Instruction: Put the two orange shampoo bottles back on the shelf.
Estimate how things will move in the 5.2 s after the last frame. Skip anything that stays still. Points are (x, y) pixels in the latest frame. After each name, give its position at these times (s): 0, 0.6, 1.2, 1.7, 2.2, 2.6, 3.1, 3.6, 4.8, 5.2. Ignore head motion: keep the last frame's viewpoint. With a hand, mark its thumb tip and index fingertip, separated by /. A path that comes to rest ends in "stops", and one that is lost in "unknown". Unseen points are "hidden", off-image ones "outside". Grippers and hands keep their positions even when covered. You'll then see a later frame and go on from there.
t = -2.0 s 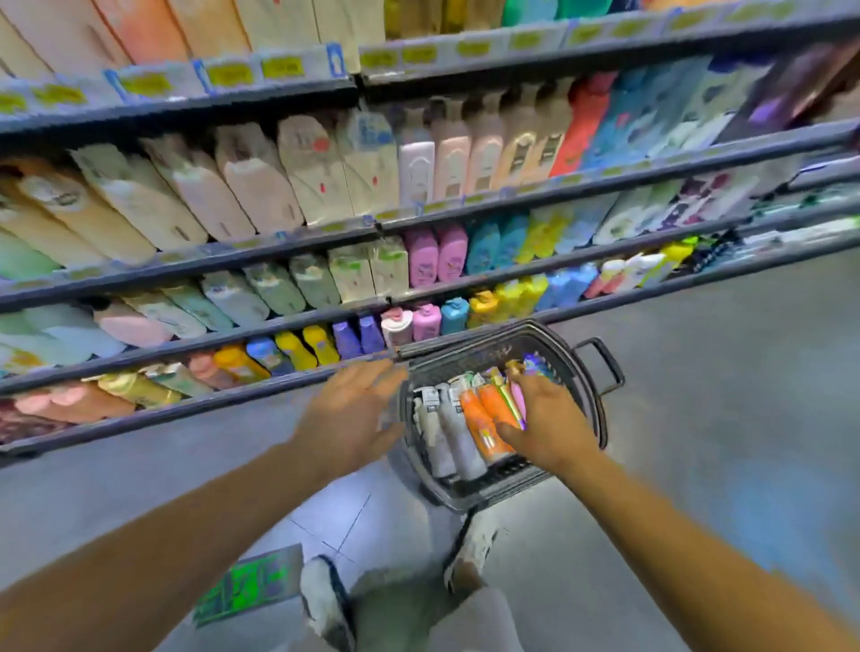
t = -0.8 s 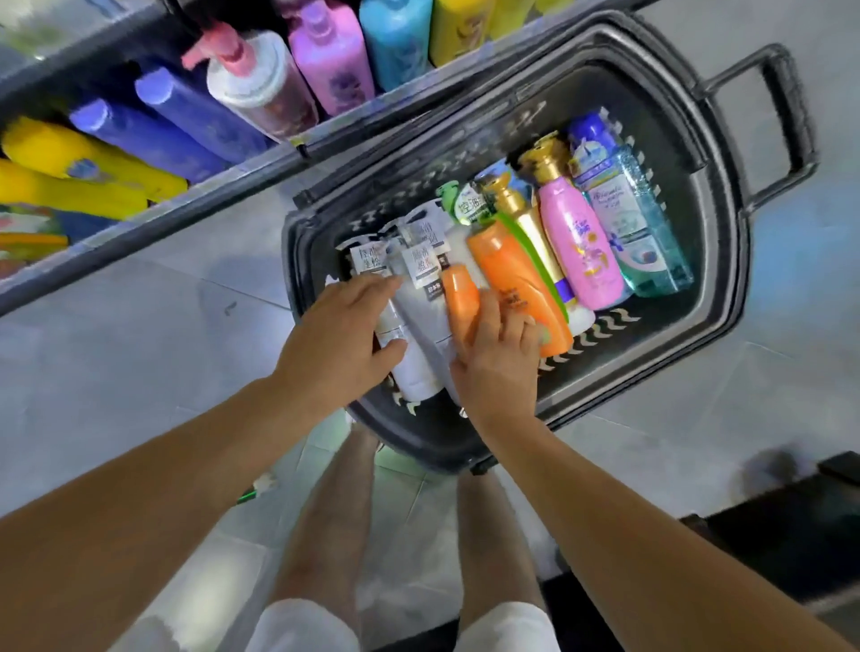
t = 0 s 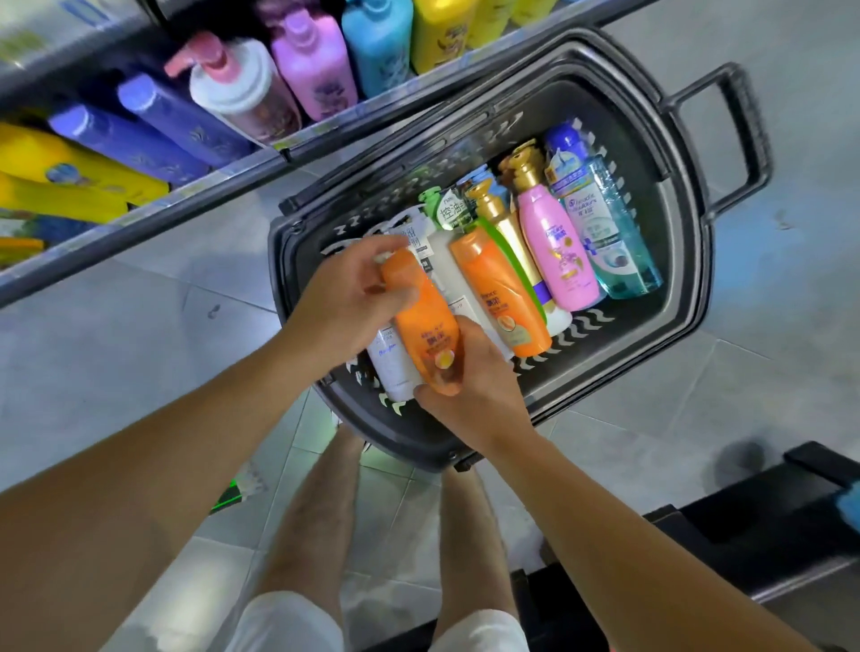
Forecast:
orange shampoo bottle: (423, 320) (410, 287) (389, 291) hidden hidden hidden hidden hidden hidden hidden
orange shampoo bottle: (500, 292) (484, 269) (493, 294) hidden hidden hidden hidden hidden hidden hidden
left hand: (416, 292)/(414, 243) (420, 294)/(386, 189) (407, 295)/(380, 155) unknown
right hand: (416, 387)/(440, 329) (470, 322)/(497, 271) (483, 304)/(498, 254) unknown

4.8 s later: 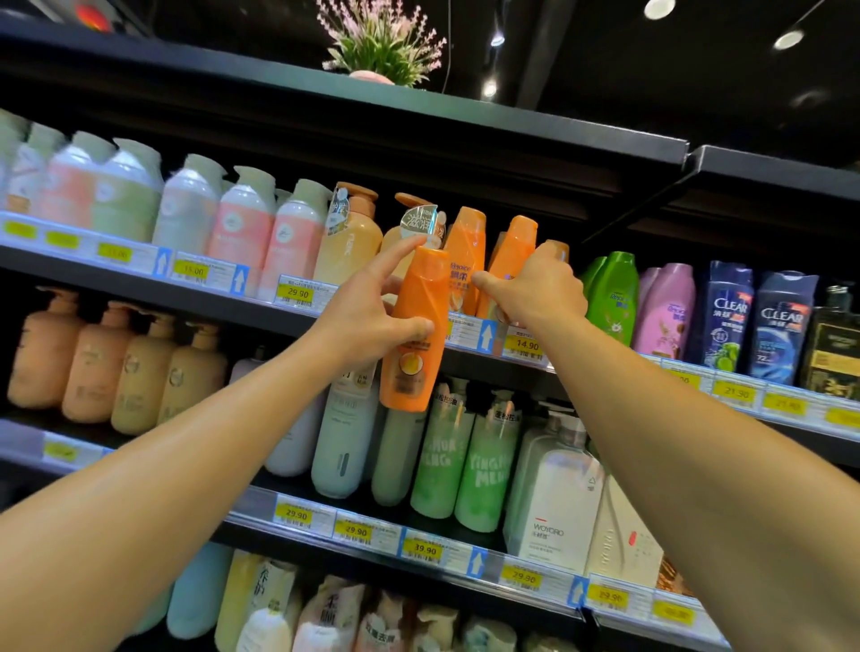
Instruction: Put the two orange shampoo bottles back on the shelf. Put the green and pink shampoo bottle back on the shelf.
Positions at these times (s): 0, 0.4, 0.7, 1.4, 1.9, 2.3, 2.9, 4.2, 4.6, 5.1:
orange shampoo bottle: (415, 329) (433, 328) (545, 338) (662, 252) (582, 270) (563, 285) (561, 288) hidden hidden hidden
left hand: (433, 324)/(424, 232) (441, 317)/(429, 224) (523, 320)/(503, 235) (472, 374)/(483, 318) (472, 370)/(481, 314) (472, 373)/(482, 318) (474, 370)/(485, 315) outside outside unknown
right hand: (470, 267)/(537, 260) (504, 284)/(552, 268) (477, 391)/(534, 304) (582, 289)/(644, 247) (527, 293)/(608, 242) (518, 309)/(579, 271) (519, 308)/(576, 290) outside outside unknown

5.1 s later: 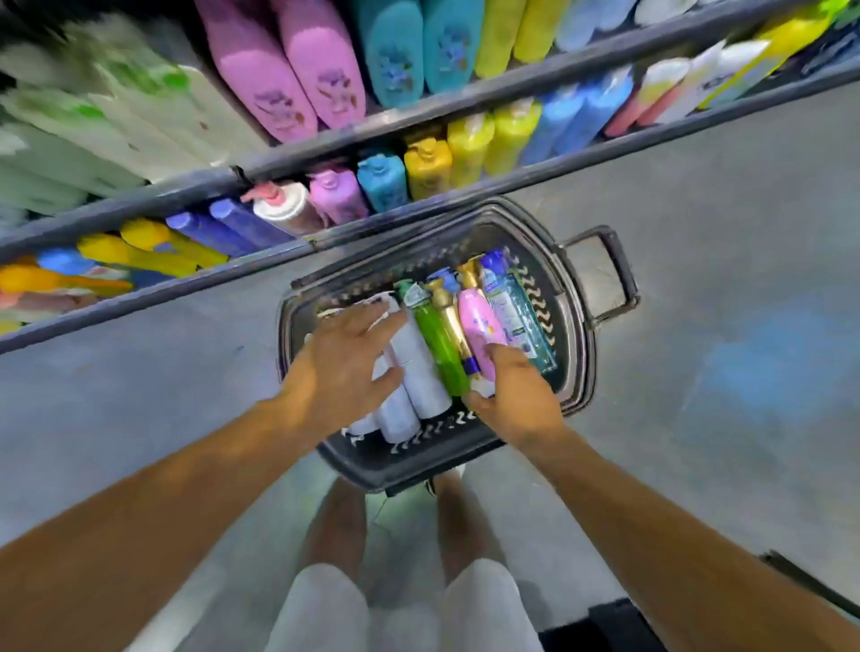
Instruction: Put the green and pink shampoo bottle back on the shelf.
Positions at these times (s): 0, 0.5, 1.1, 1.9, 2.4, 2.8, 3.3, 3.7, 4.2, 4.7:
green shampoo bottle: (441, 348) (435, 336) (428, 347) (406, 336) (350, 333) outside hidden hidden hidden hidden
pink shampoo bottle: (482, 329) (482, 329) (482, 329) (463, 344) (451, 350) (365, 17) hidden hidden hidden hidden
left hand: (390, 375)/(393, 323) (405, 362)/(406, 322) (429, 351)/(424, 307) (408, 341)/(405, 295) (362, 342)/(354, 270) unknown
right hand: (465, 393)/(487, 354) (447, 373)/(460, 349) (434, 376)/(434, 358) (440, 354)/(480, 329) (431, 373)/(460, 334) (271, 157)/outside unknown

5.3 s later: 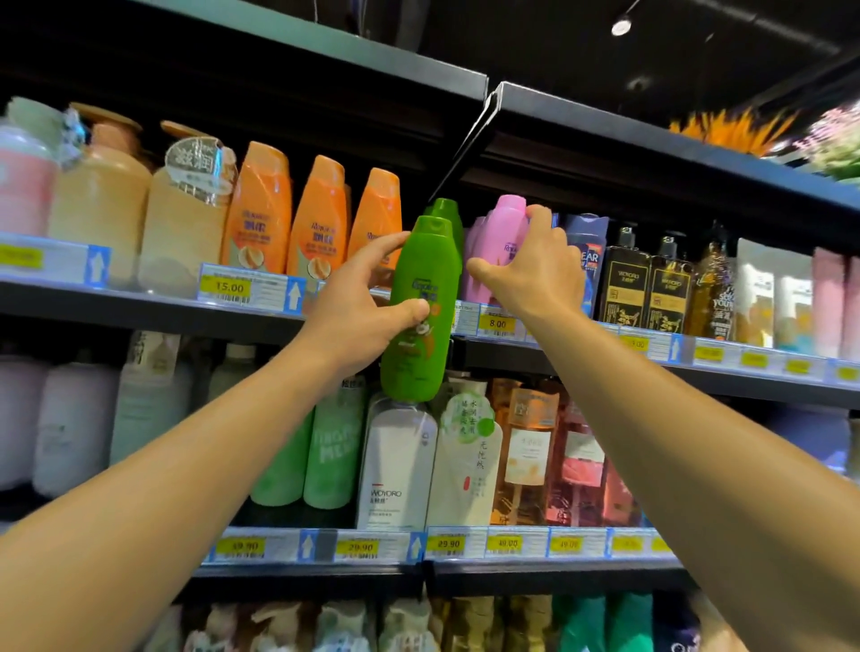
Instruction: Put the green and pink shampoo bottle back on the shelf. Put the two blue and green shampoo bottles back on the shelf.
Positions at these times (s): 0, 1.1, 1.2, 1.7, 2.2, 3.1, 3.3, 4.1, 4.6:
green shampoo bottle: (422, 309) (472, 218) (472, 225) (464, 241) (460, 243) (447, 247) (447, 246) (476, 253) hidden
left hand: (423, 303)/(413, 231) (464, 227)/(465, 155) (460, 234)/(457, 149) (456, 259)/(444, 185) (448, 261)/(435, 205) (449, 261)/(460, 179) (446, 260)/(459, 179) (506, 478)/(502, 395) outside
right hand: (471, 257)/(530, 212) (496, 326)/(538, 276) (496, 326)/(538, 278) (500, 321)/(540, 275) (506, 321)/(540, 280) (505, 329)/(523, 293) (506, 331)/(524, 299) (552, 496)/(565, 428) outside

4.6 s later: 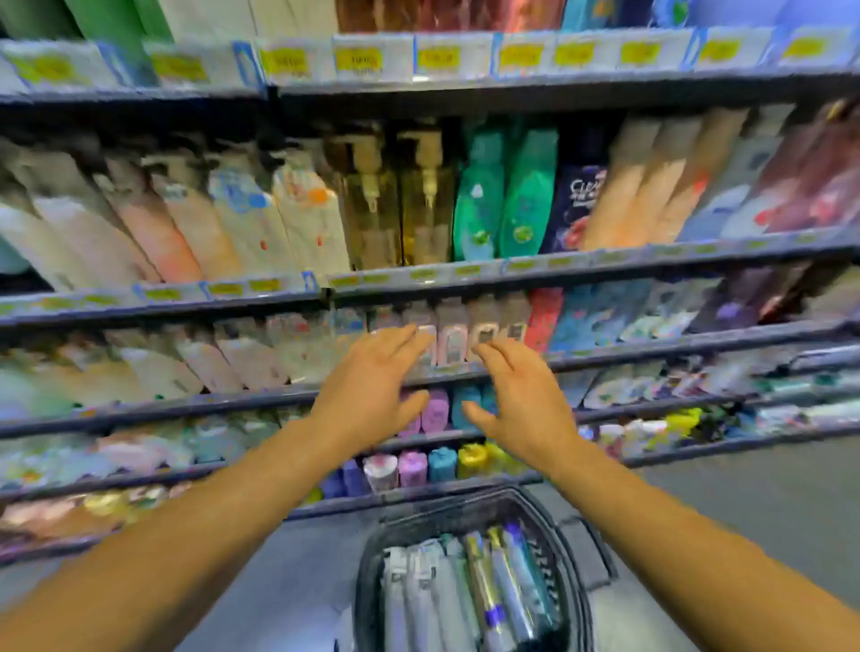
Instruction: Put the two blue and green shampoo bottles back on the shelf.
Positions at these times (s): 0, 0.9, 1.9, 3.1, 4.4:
blue pump shampoo bottle: (532, 581) (526, 569) (488, 572) (453, 561) (409, 519)
light green pump shampoo bottle: hidden hidden (528, 555) (502, 561) (465, 535)
left hand: (423, 401)/(423, 339) (471, 583)/(475, 545) (497, 575)/(495, 536) (459, 569)/(459, 533) (417, 534)/(416, 484)
right hand: (463, 405)/(480, 347) (526, 615)/(544, 586) (485, 599)/(488, 579) (502, 593)/(518, 576) (448, 555)/(482, 514)

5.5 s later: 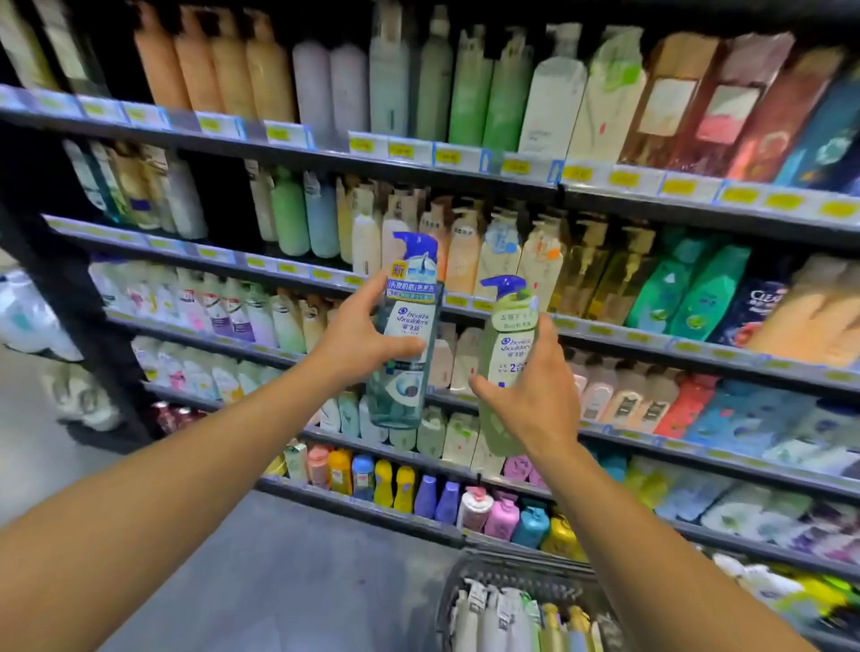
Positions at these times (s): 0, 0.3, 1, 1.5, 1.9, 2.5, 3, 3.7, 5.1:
blue pump shampoo bottle: (404, 336) (339, 268) outside outside outside outside outside outside outside
light green pump shampoo bottle: (508, 366) (454, 294) (181, 192) (101, 185) (114, 161) (65, 159) (15, 164) (35, 164) (85, 182)
left hand: (420, 348)/(414, 273) (357, 279)/(337, 190) outside outside (2, 146)/outside outside outside outside (12, 182)/outside
right hand: (468, 376)/(536, 312) (411, 307)/(481, 233) (139, 206)/(199, 128) (64, 195)/(116, 127) (83, 172)/(129, 112) (37, 169)/(79, 112) outside/(30, 123) (18, 179)/(54, 148) (73, 188)/(98, 189)

